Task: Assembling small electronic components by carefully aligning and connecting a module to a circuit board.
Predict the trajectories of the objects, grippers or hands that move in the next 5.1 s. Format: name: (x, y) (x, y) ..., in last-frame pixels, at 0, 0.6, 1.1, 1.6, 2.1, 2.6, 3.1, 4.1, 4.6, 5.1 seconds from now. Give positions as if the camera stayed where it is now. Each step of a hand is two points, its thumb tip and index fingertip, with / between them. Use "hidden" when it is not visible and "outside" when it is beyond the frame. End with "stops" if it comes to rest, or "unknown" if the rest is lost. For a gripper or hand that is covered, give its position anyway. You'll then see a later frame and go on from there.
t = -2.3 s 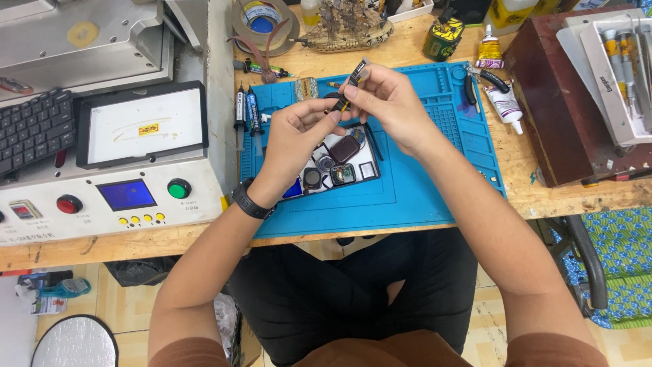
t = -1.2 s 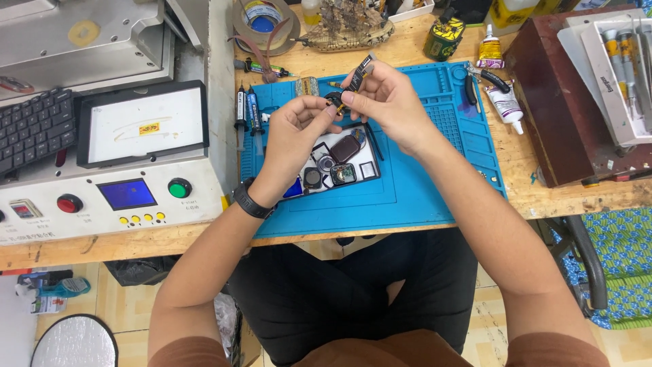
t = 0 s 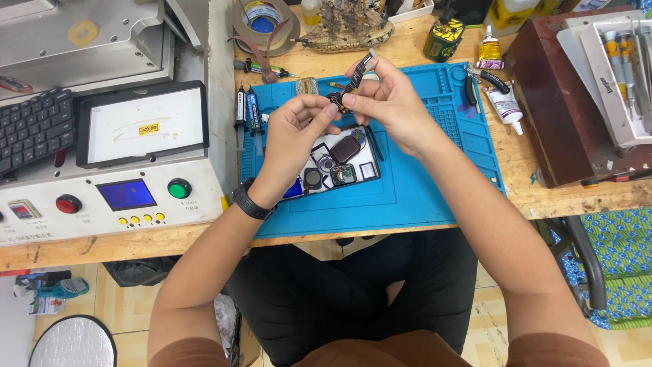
black and silver flex cable assembly: (352, 84) (350, 81) (347, 83) (347, 86) (347, 89) (338, 102) (330, 115) (333, 119) (337, 113) (332, 111)
left hand: (334, 109)/(335, 107) (326, 104)/(329, 98) (329, 108)/(332, 101) (331, 108)/(322, 103) (334, 108)/(331, 91) (334, 111)/(335, 107) (326, 107)/(330, 108) (331, 110)/(334, 103) (344, 117)/(343, 94) (338, 113)/(323, 97)
right hand: (343, 99)/(348, 77) (342, 102)/(344, 75) (347, 92)/(339, 83) (350, 85)/(354, 94) (342, 96)/(356, 88) (339, 104)/(345, 100) (346, 90)/(334, 107) (335, 107)/(340, 100) (340, 101)/(347, 88) (337, 104)/(334, 96)

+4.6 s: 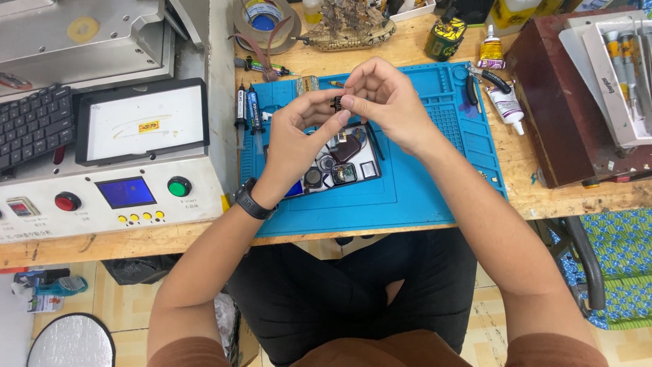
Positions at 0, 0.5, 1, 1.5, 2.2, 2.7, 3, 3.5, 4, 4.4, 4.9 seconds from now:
left hand: (346, 115)/(345, 92) (340, 111)/(325, 95) (342, 116)/(331, 89) (343, 116)/(334, 92) stops
right hand: (342, 99)/(350, 86) (339, 102)/(336, 95) (341, 95)/(340, 96) (342, 95)/(341, 101) (336, 106)/(339, 103) (338, 102)/(336, 106) (337, 104)/(337, 105) (339, 103)/(338, 111) (337, 105)/(336, 105) (336, 104)/(338, 105) (338, 100)/(340, 112)

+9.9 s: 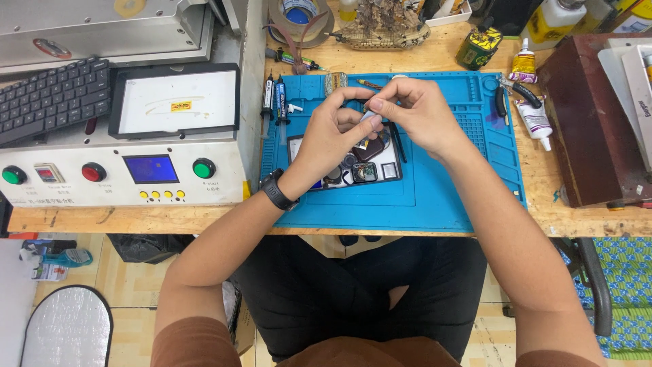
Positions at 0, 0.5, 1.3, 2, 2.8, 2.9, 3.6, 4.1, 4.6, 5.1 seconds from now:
black and silver flex cable assembly: (368, 118) (368, 116) (369, 122) (370, 120) (372, 120) (373, 119) (382, 105) (380, 106) (377, 111) (389, 103)
left hand: (378, 120)/(373, 91) (378, 118)/(374, 91) (376, 114)/(373, 93) (375, 119)/(371, 93) (376, 122)/(373, 93) (376, 122)/(373, 93) (379, 128)/(370, 111) (380, 135)/(382, 129) (380, 132)/(371, 120) (300, 119)/(308, 123)
right hand: (369, 100)/(368, 102) (371, 95)/(370, 104) (369, 102)/(371, 99) (373, 93)/(371, 110) (370, 100)/(369, 108) (372, 98)/(371, 106) (389, 77)/(389, 95) (384, 81)/(385, 101) (380, 90)/(378, 100) (400, 75)/(396, 91)

